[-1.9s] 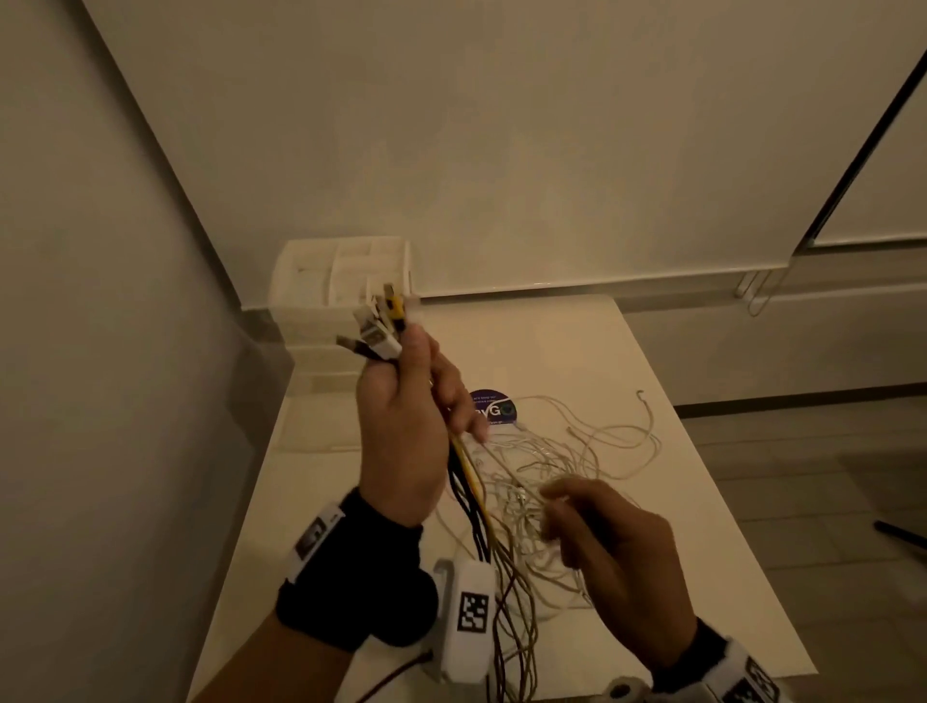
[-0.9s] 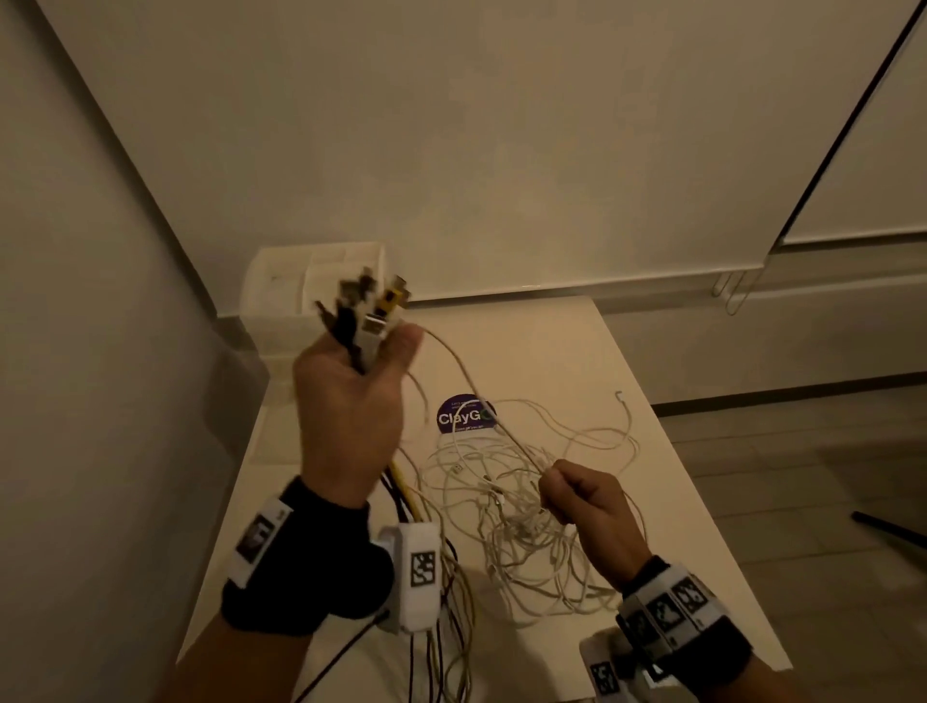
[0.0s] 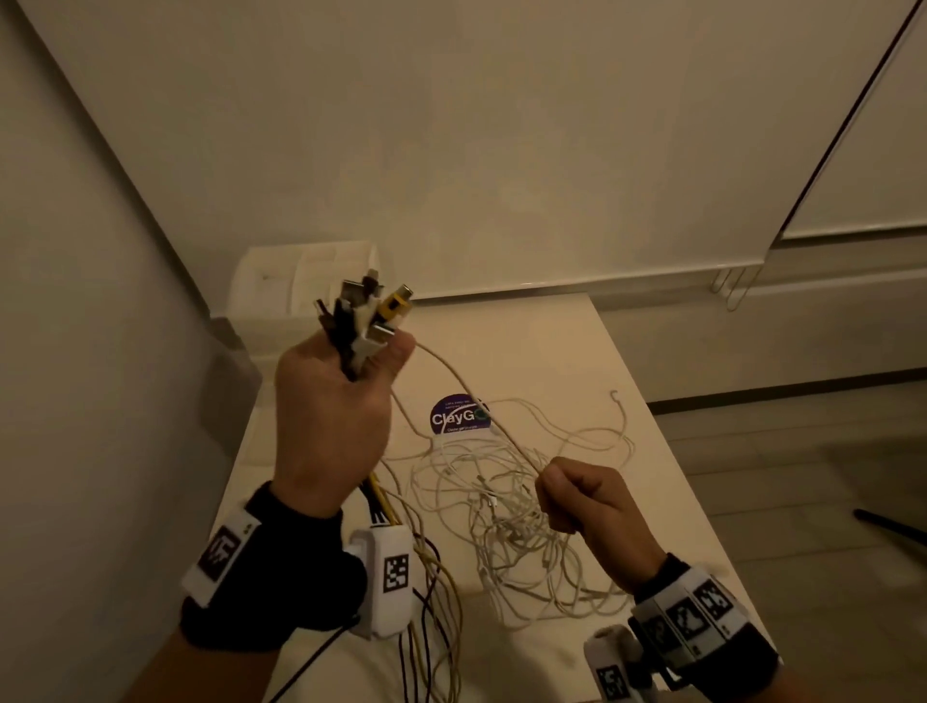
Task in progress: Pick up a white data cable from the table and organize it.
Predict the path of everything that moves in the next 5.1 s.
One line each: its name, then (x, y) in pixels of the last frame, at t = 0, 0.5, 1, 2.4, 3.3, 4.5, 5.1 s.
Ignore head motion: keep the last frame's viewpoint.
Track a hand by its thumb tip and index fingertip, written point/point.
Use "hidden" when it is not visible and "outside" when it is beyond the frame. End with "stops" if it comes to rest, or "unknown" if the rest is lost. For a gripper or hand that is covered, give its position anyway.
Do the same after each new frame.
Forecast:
bundle of black, yellow and white cables: (362, 328) (371, 387) (437, 464) (282, 506) (455, 435) (499, 432) (301, 316)
white data cable: (485, 409) (540, 603) outside hidden hidden hidden hidden
white data cable: hidden hidden hidden (506, 594) (492, 497) (538, 441) (444, 416)
left hand: (411, 329)/(407, 330) (413, 396)/(427, 418) (478, 482)/(455, 533) (336, 517)/(309, 566) (496, 448)/(488, 492) (526, 451)/(533, 439) (347, 317)/(357, 348)

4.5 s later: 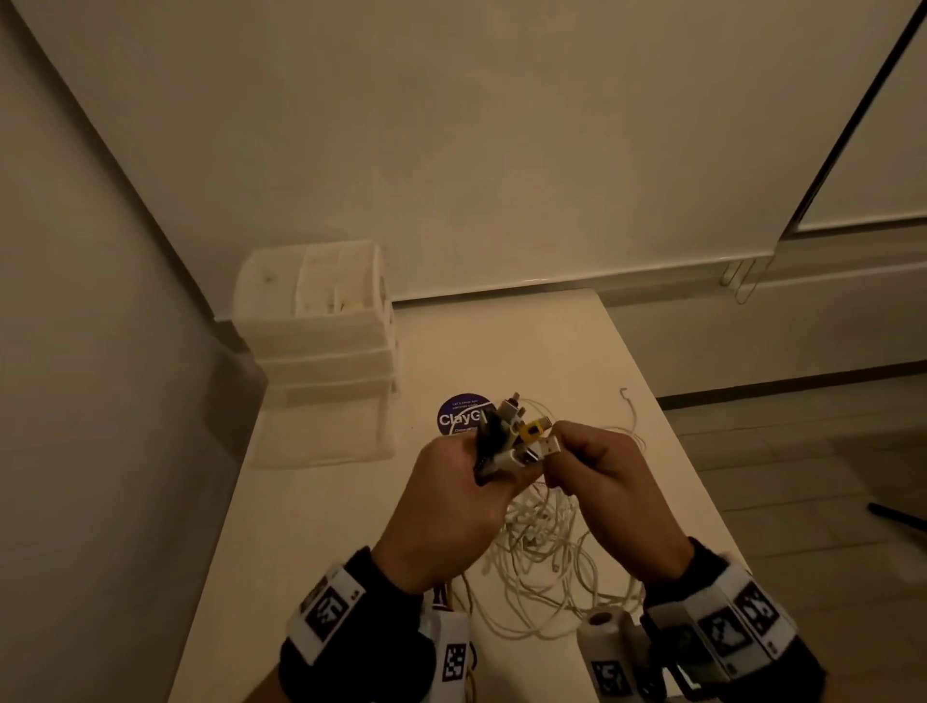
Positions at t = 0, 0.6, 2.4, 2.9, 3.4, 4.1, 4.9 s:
bundle of black, yellow and white cables: (511, 439) (304, 325) (479, 433) (421, 434) (434, 468) (452, 501) (365, 381)
white data cable: (552, 449) (453, 423) (536, 458) (497, 676) outside hidden hidden
left hand: (539, 459)/(546, 447) (352, 324)/(363, 357) (500, 437)/(498, 458) (452, 450)/(458, 471) (473, 485)/(441, 545) (490, 567)/(438, 628) (490, 449)/(437, 491)
right hand: (548, 450)/(549, 489) (528, 497)/(537, 533) (564, 462)/(533, 485) unknown

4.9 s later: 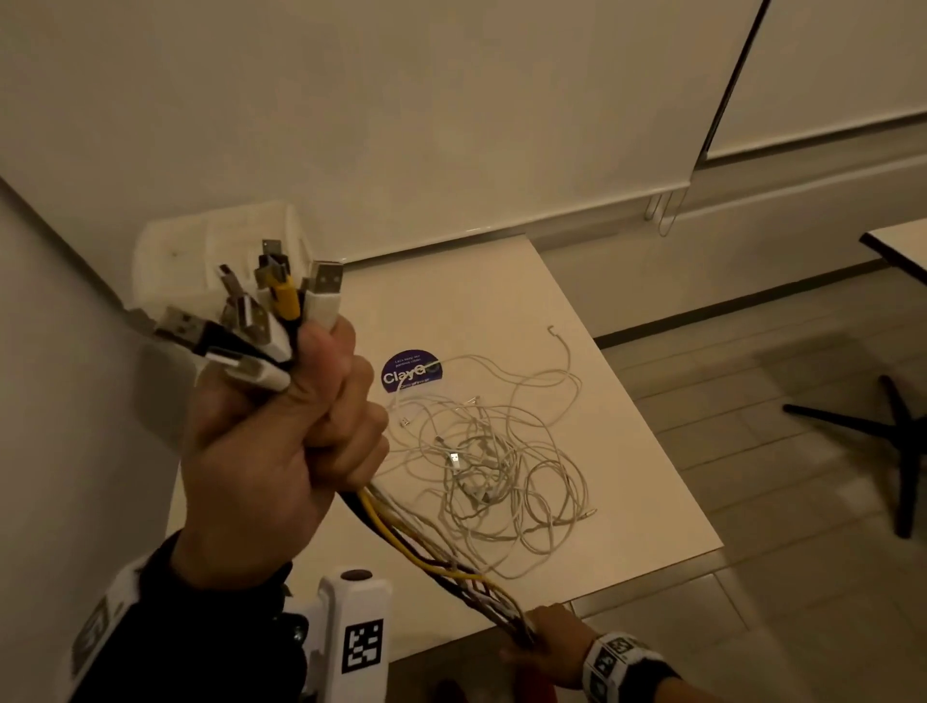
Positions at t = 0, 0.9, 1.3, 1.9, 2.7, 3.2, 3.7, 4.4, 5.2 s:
bundle of black, yellow and white cables: (268, 330) (366, 300) (359, 299) (360, 304) (268, 303) (264, 304) (221, 294) (238, 305) (434, 338)
tangle of white cables: (492, 471) (492, 471) (492, 471) (492, 471) (492, 471) (492, 471) (492, 471) (492, 471) (465, 419)
white data cable: hidden (560, 465) (514, 397) (447, 378) (400, 437) (406, 472) (411, 442) (387, 370) (337, 347)
left hand: (333, 336)/(316, 403) (404, 303)/(385, 369) (399, 293)/(391, 349) (400, 300)/(402, 338) (277, 289)/(335, 325) (293, 294)/(329, 333) (265, 287)/(282, 351) (282, 302)/(303, 326) (430, 351)/(447, 336)
right hand: (497, 659)/(519, 649) (555, 476)/(564, 483) (525, 301)/(522, 310) (405, 327)/(437, 316) (433, 439)/(431, 468) (442, 483)/(431, 509) (502, 469)/(514, 500) (457, 418)/(457, 444) (442, 333)/(433, 357)

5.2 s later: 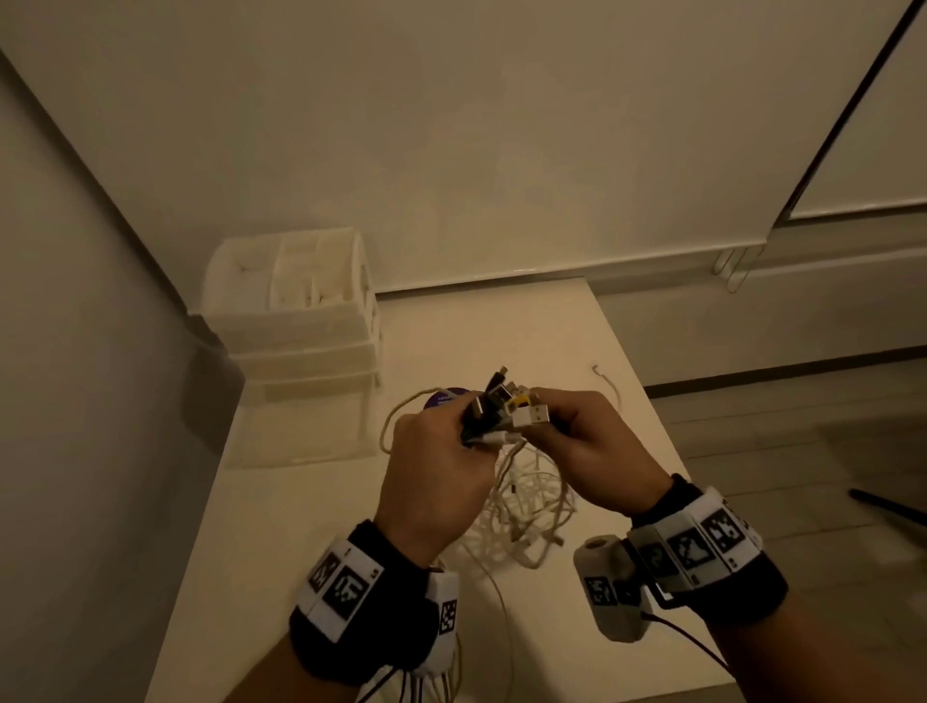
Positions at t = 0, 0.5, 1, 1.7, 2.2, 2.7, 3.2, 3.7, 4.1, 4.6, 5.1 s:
bundle of black, yellow and white cables: (503, 413) (347, 343) (332, 374) (350, 359) (398, 397) (510, 412) (498, 432) (489, 437) (475, 442) (455, 444) (465, 461)
tangle of white cables: (524, 504) (531, 519) (546, 512) (520, 513) (534, 486) (522, 492) (512, 522) (503, 529) (495, 537) (506, 503) (507, 523)
white data cable: (398, 410) (463, 417) (451, 472) (458, 426) (476, 442) (551, 451) (531, 484) (516, 452) (519, 452) (517, 439) (536, 443)
left hand: (497, 426)/(519, 414) (390, 349)/(379, 317) (362, 378)/(344, 340) (386, 366)/(371, 337) (419, 399)/(414, 363) (521, 422)/(505, 443) (543, 440)/(515, 469) (511, 453)/(517, 466) (493, 472)/(480, 509) (469, 455)/(467, 473) (480, 474)/(475, 493)
right hand: (512, 409)/(498, 430) (523, 466)/(515, 484) (521, 429)/(517, 457) (513, 486)/(509, 498) (521, 433)/(518, 439) (525, 429)/(511, 438) (515, 458)/(499, 449) (512, 462)/(507, 479) (507, 480)/(506, 483) (534, 474)/(536, 492) (541, 461)/(542, 489)

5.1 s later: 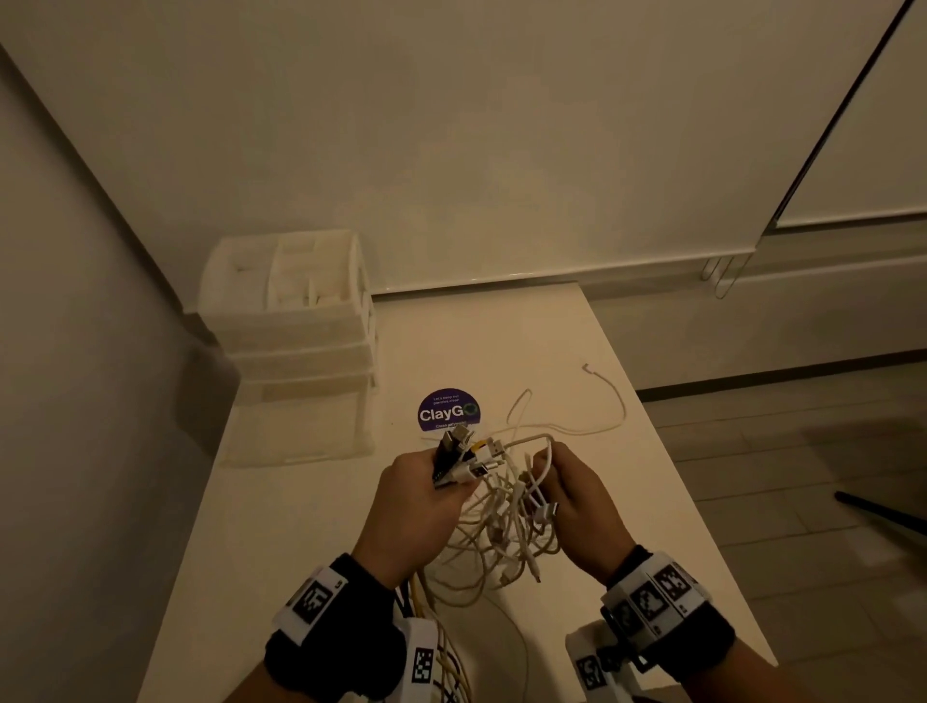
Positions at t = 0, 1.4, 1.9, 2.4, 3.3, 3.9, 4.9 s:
bundle of black, yellow and white cables: (463, 457) (429, 424) (353, 447) (325, 462) (81, 381) outside (218, 437)
tangle of white cables: (504, 519) (485, 508) (463, 553) stops
white data cable: (533, 439) (496, 407) (480, 636) outside hidden hidden hidden
left hand: (478, 469)/(474, 487) (444, 431)/(447, 427) (379, 461)/(385, 473) (363, 484)/(357, 510) (69, 402)/(119, 456) (15, 336)/(53, 408) (265, 437)/(286, 472)
right hand: (537, 457)/(538, 484) (541, 417)/(516, 394) unknown

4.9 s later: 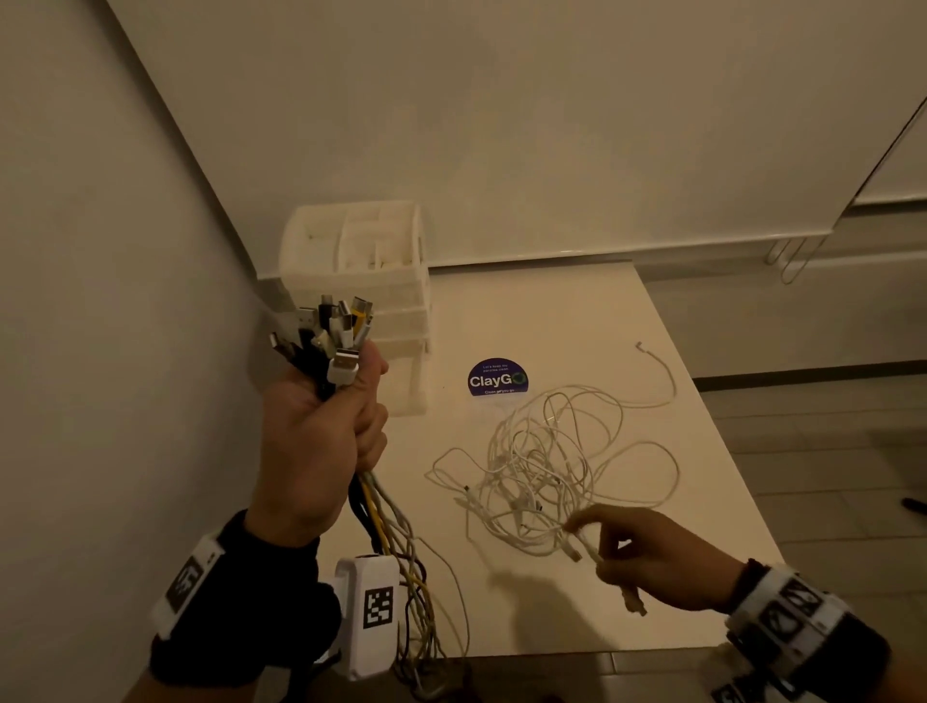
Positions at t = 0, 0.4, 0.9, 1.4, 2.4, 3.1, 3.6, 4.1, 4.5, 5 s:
bundle of black, yellow and white cables: (330, 345) (413, 361) (476, 372) (331, 315) (464, 362) (294, 338) (432, 328) (332, 344) (337, 370) (437, 422)
white data cable: (597, 557) (560, 462) (510, 463) (472, 471) (529, 394) (486, 434) (533, 354) (497, 415) (633, 561) hidden
left hand: (367, 349)/(381, 381) (454, 378)/(454, 403) (508, 386)/(511, 408) (364, 306)/(405, 354) (508, 375)/(503, 391) (360, 336)/(348, 339) (475, 327)/(474, 371) (373, 346)/(369, 388) (377, 380)/(392, 406) (475, 451)/(485, 486)
right hand: (599, 566)/(565, 536) (551, 454)/(524, 443) (497, 409)/(487, 433) (523, 523)/(516, 556) (556, 406)/(532, 439) (532, 426)/(571, 435) (559, 391)/(546, 433) (602, 468)/(647, 492) unknown

